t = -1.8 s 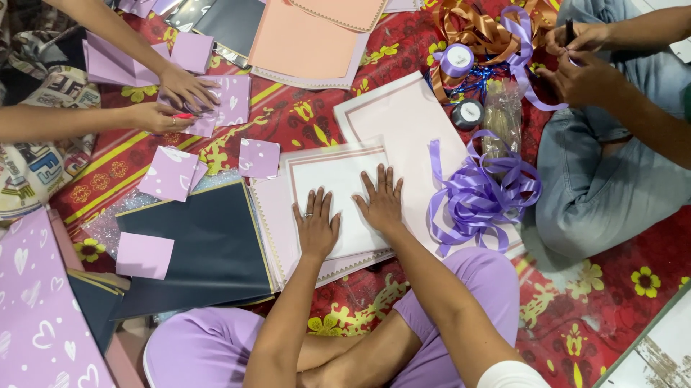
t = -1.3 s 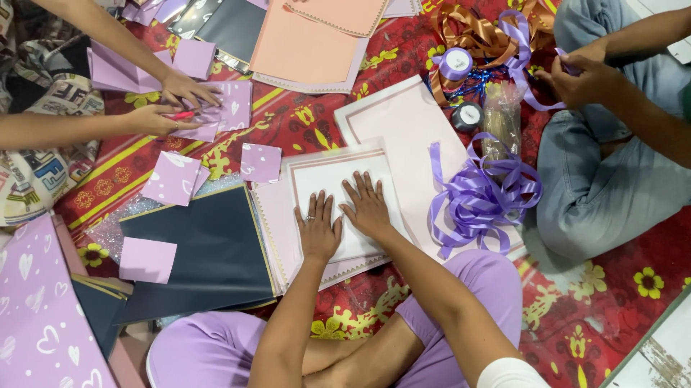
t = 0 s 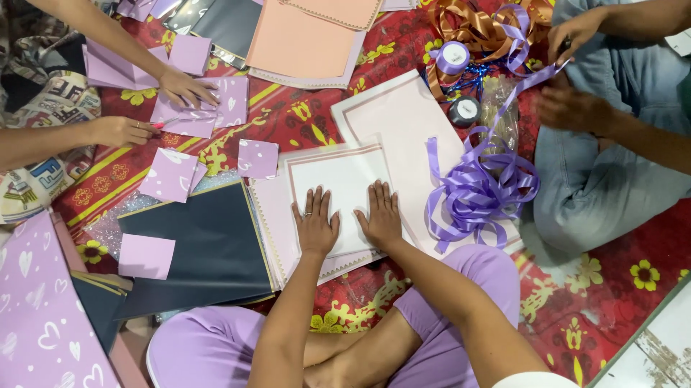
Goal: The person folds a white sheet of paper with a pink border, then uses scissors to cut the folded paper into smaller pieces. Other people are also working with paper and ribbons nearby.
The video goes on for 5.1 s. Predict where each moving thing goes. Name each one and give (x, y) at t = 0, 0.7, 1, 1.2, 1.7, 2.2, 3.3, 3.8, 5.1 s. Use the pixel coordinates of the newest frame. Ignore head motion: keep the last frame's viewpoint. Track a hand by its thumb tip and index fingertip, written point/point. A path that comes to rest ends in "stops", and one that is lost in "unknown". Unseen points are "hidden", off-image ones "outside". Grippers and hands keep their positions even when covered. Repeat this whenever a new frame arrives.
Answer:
white paper sheet with pink border: (339, 198) (342, 197) (336, 199) (335, 200) (342, 200) (341, 206) (315, 201) stops
left hand: (337, 213)/(328, 192) (336, 214)/(327, 193) (335, 214)/(327, 193) (335, 214)/(325, 193) (313, 209)/(288, 194) (310, 236)/(308, 231) (294, 234)/(282, 231) stops
right hand: (355, 210)/(370, 187) (381, 197)/(391, 194) (379, 211)/(386, 207) (375, 210)/(383, 208) (387, 211)/(392, 209) (398, 212)/(401, 211) (386, 223)/(385, 218) (407, 201)/(407, 196) (432, 213)/(436, 214)

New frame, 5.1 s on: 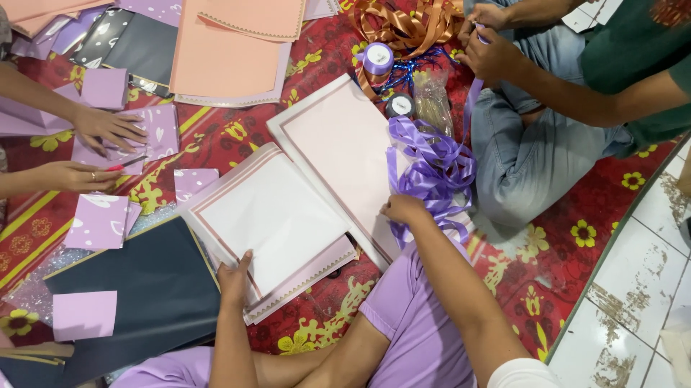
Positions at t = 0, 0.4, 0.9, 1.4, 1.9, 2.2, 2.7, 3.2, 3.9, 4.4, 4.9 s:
white paper sheet with pink border: (266, 221) (260, 224) (232, 244) (257, 233) stops
left hand: (250, 259)/(237, 255) (248, 256)/(237, 252) (222, 280)/(225, 283) (235, 269)/(230, 267) stops
right hand: (384, 210)/(390, 211) (364, 194)/(370, 190) (312, 243)/(322, 225) (324, 230)/(329, 230) (323, 232)/(328, 232) stops

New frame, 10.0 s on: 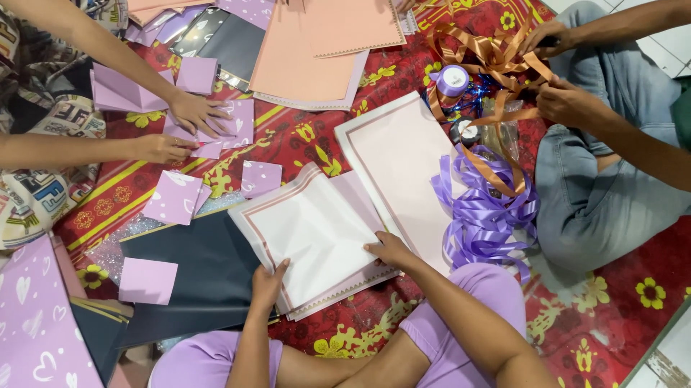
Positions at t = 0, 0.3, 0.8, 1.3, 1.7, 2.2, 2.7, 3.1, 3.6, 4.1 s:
white paper sheet with pink border: (307, 236) (308, 230) (313, 236) (308, 228) (303, 221) (329, 235) (335, 238) (385, 177) (405, 174) (356, 191)
left hand: (289, 264)/(277, 263) (286, 263)/(276, 265) (289, 264)/(278, 262) (287, 259)/(275, 259) (285, 258)/(277, 259) (300, 266)/(296, 258) (302, 264)/(293, 257) (315, 277)/(314, 265) (334, 294)/(334, 275) (334, 289)/(329, 268)
right hand: (368, 247)/(373, 246) (371, 242)/(376, 239) (373, 253)/(382, 256) (378, 238)/(378, 242) (379, 231)/(378, 235) (374, 226)/(378, 226) (380, 225)/(383, 222) (436, 187)/(442, 179) (437, 186)/(441, 183) (399, 199)/(402, 194)

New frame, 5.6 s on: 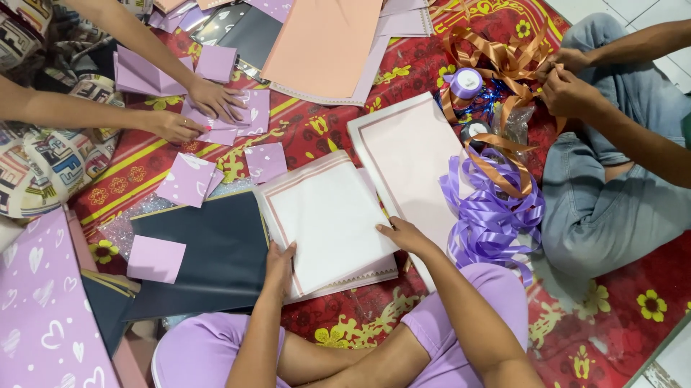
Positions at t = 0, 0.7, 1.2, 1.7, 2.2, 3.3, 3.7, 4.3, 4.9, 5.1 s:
white paper sheet with pink border: (327, 223) (365, 197) (374, 191) (378, 174) (371, 202) stops
left hand: (293, 243)/(283, 235) (309, 240)/(308, 238) stops
right hand: (380, 226)/(389, 228) (416, 202)/(427, 201) (424, 204)/(431, 200) (432, 195)/(435, 190) (416, 210)/(429, 207) (418, 207)/(430, 203) stops

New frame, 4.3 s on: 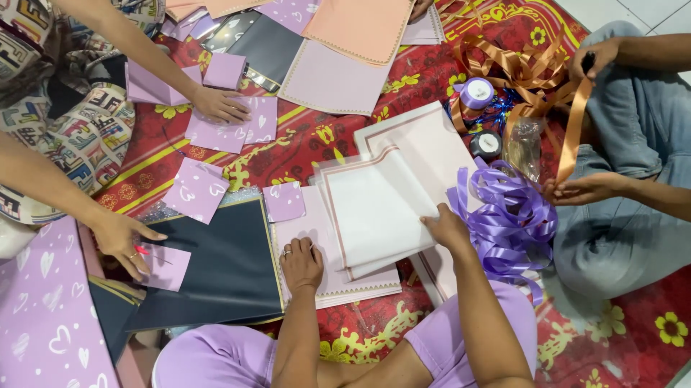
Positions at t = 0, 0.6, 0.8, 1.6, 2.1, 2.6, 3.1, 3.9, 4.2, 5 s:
white paper sheet with pink border: (378, 209) (377, 210) (377, 211) (372, 183) (367, 200) (417, 116) (396, 105) (397, 127) (357, 166) (341, 239)
left hand: (315, 247)/(309, 246) (315, 248)/(309, 246) (315, 248)/(309, 246) (316, 248)/(310, 247) (316, 248)/(310, 246) (318, 247)/(311, 244) (317, 248)/(310, 246) (317, 247)/(310, 245) (316, 244)/(310, 243) (312, 262)/(308, 250)
right hand: (424, 220)/(436, 215) (424, 220)/(434, 214) (425, 221)/(434, 214) (418, 206)/(425, 203) (420, 211)/(423, 200) (456, 167)/(457, 161) (414, 142)/(416, 143) (413, 183)/(417, 177) (399, 210)/(402, 202) (384, 250)/(397, 239)

